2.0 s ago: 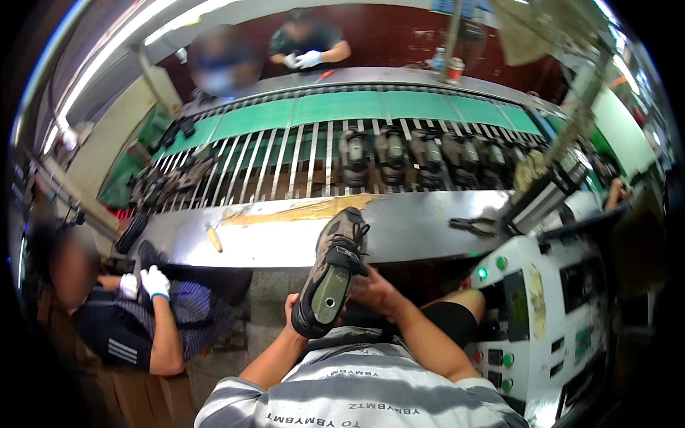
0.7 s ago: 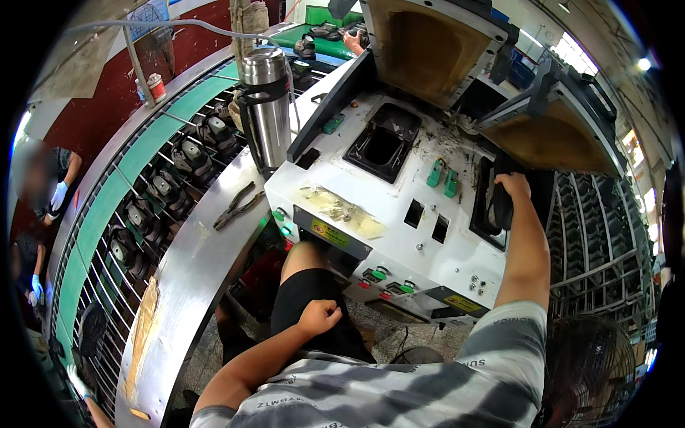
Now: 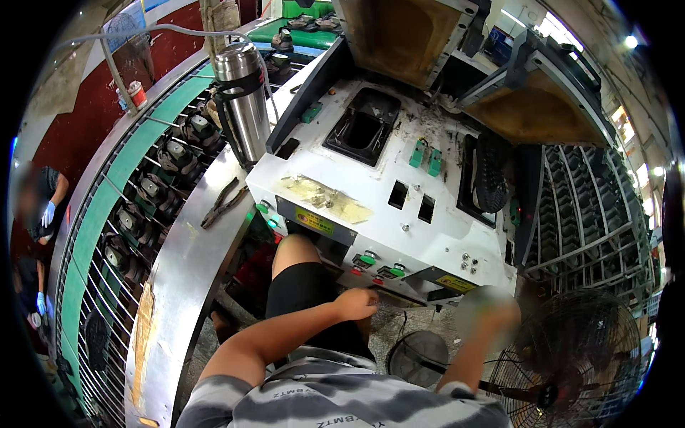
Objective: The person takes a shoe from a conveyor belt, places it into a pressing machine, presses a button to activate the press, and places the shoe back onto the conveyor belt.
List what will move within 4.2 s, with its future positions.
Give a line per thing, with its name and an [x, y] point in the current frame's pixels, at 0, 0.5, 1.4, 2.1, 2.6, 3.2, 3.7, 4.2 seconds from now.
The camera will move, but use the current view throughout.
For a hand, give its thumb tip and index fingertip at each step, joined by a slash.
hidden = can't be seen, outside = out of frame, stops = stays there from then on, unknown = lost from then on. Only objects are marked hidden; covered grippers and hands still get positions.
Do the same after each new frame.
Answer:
brown and black hiking shoe on a green last: [97, 340] [97, 340] [98, 336] [134, 350] [262, 320] [259, 325] [252, 319] [250, 323]
left hand: [375, 304]/[373, 302] [272, 275]/[275, 271] [93, 323]/[111, 350] [143, 371]/[143, 339] [200, 332]/[233, 306] [223, 288]/[216, 275] [264, 344]/[258, 325] [240, 342]/[229, 341]
right hand: [505, 294]/[512, 293] [441, 307]/[440, 304] [399, 277]/[397, 268] [293, 275]/[290, 273] [319, 253]/[295, 251] [288, 302]/[257, 319] [299, 299]/[265, 304] [295, 299]/[261, 308]

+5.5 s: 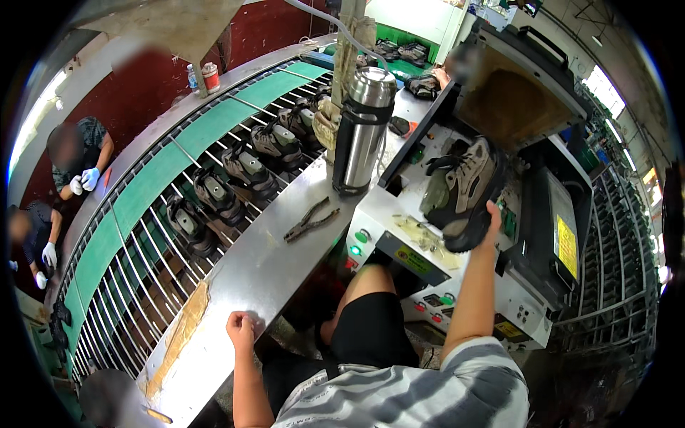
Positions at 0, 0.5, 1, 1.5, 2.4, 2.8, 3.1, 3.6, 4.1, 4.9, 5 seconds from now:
brown and black hiking shoe on a green last: hidden hidden hidden [546, 239] [546, 239] [546, 239] [543, 236] [541, 240] [559, 274] [170, 285] [159, 275]
brown and black hiking shoe on a green last: [467, 195] [478, 171] [465, 176] [462, 166] [456, 168] [456, 168] [456, 168] [456, 168] hidden hidden hidden
left hand: [247, 316]/[248, 317] [251, 320]/[253, 321] [248, 320]/[251, 322] [243, 316]/[246, 319] [331, 244]/[333, 241] [340, 236]/[350, 235] [326, 240]/[338, 238] [219, 322]/[227, 310] [245, 311]/[251, 301] [156, 301]/[162, 288] [146, 287]/[151, 280]
right hand: [487, 202]/[481, 182] [469, 152]/[483, 146] [460, 156]/[478, 152] [447, 182]/[465, 157] [533, 261]/[537, 253] [557, 265]/[562, 258] [540, 228]/[556, 229] [546, 236]/[557, 240] [541, 277]/[558, 285] [343, 318]/[336, 300] [336, 320]/[329, 304]

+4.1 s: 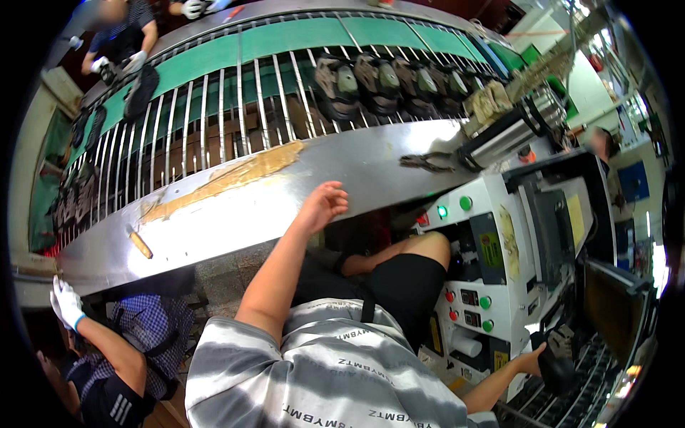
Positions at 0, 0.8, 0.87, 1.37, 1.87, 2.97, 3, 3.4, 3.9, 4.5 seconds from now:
brown and black hiking shoe on a green last: [559, 351] [271, 120] [265, 106] [279, 96] [290, 89] stops
brown and black hiking shoe on a green last: [140, 93] [140, 93] [140, 93] [140, 93] [140, 93] [273, 211] [297, 220] [485, 273] [541, 358] [562, 324]
left hand: [330, 189]/[339, 185] [248, 123]/[261, 118] [244, 106]/[252, 105] [281, 76]/[262, 76] [151, 112]/[148, 95] [234, 267]/[246, 229] [253, 270]/[267, 233] [423, 276]/[452, 274] [433, 300]/[419, 307] [437, 295]/[425, 302]
right hand: [547, 342]/[550, 361] [425, 252]/[426, 233] [416, 249]/[416, 233] [338, 209]/[338, 202] [310, 203]/[315, 204] [338, 215]/[319, 218] [346, 213]/[325, 213] [495, 272]/[481, 249] [538, 366]/[540, 361] [570, 317]/[573, 324]

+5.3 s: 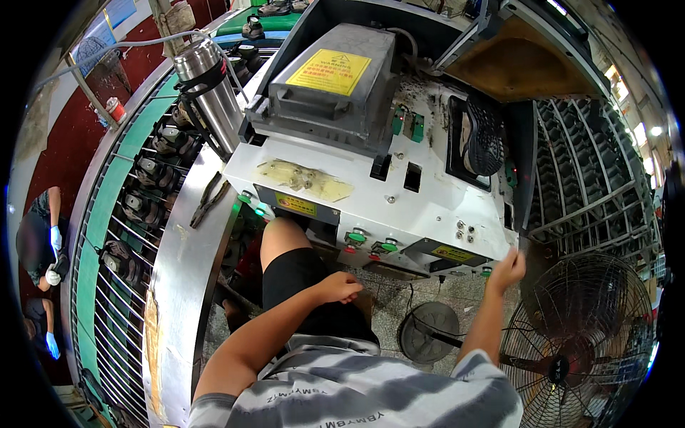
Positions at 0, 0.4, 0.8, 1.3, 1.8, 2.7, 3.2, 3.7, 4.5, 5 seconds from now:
brown and black hiking shoe on a green last: hidden [334, 92] [334, 92] [330, 83] [334, 86] [326, 87] [335, 81] [340, 82] [340, 89] [288, 90]
left hand: [361, 285]/[360, 290] [381, 259]/[382, 260] [205, 295]/[209, 295] [185, 333]/[189, 332] [184, 331]/[188, 330] [334, 203]/[330, 190] [294, 251]/[295, 248] [246, 269]/[248, 267] [353, 105]/[323, 72] [252, 85]/[271, 83]
right hand: [514, 243]/[506, 253] [481, 275]/[472, 281] [347, 254]/[349, 250] [329, 106]/[339, 73] [329, 104]/[342, 78] [325, 106]/[337, 89] [336, 98]/[356, 83] [320, 82]/[351, 62] [319, 172]/[330, 150] [319, 162]/[333, 146]

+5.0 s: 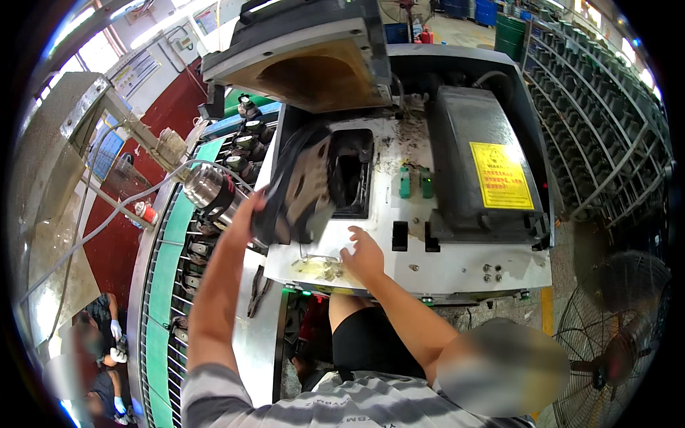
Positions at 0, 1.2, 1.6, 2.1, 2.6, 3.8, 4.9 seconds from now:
brown and black hiking shoe on a green last: [298, 190] [249, 326] [265, 316] [303, 273] [374, 171] [350, 168] [392, 192]
left hand: [264, 200]/[280, 187] [228, 364]/[257, 331] [243, 357]/[272, 325] [279, 312]/[312, 286] [285, 345]/[290, 341] [268, 361]/[271, 359] [274, 347]/[276, 343]
right hand: [347, 246]/[355, 226] [373, 154]/[377, 144] [368, 158]/[375, 146] [338, 281]/[306, 263] [371, 158]/[376, 141] [334, 181]/[348, 145] [373, 228]/[385, 204]

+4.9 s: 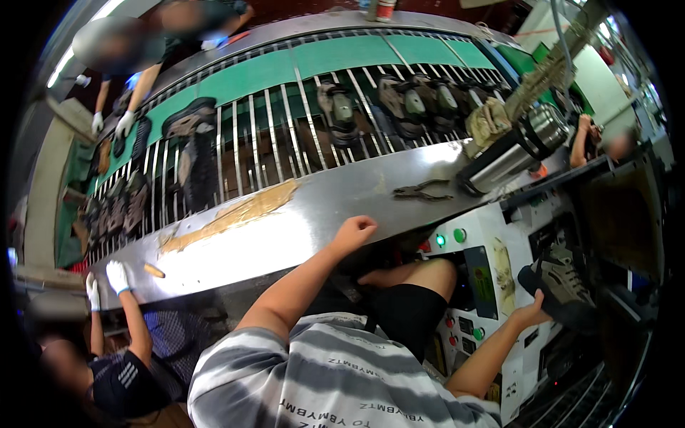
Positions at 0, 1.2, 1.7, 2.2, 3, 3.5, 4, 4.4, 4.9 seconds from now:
brown and black hiking shoe on a green last: [561, 291] [283, 133] [292, 127] stops
brown and black hiking shoe on a green last: [198, 171] [198, 171] [200, 167] [235, 211] [517, 292] [571, 249] [561, 243] [564, 239] [568, 243]
left hand: [374, 228]/[376, 226] [285, 124]/[271, 119] [210, 188]/[183, 185] [205, 209]/[207, 206] [304, 218]/[309, 222] [299, 236]/[300, 236] [294, 238]/[297, 238] [295, 230]/[297, 231] [385, 229]/[372, 215]
right hand: [541, 291]/[555, 291] [427, 275]/[426, 301] [423, 275]/[427, 299] [306, 260]/[295, 216] [540, 311]/[535, 274] [583, 235]/[589, 242] [570, 225]/[584, 238] [553, 234]/[576, 232] [562, 298]/[574, 296]

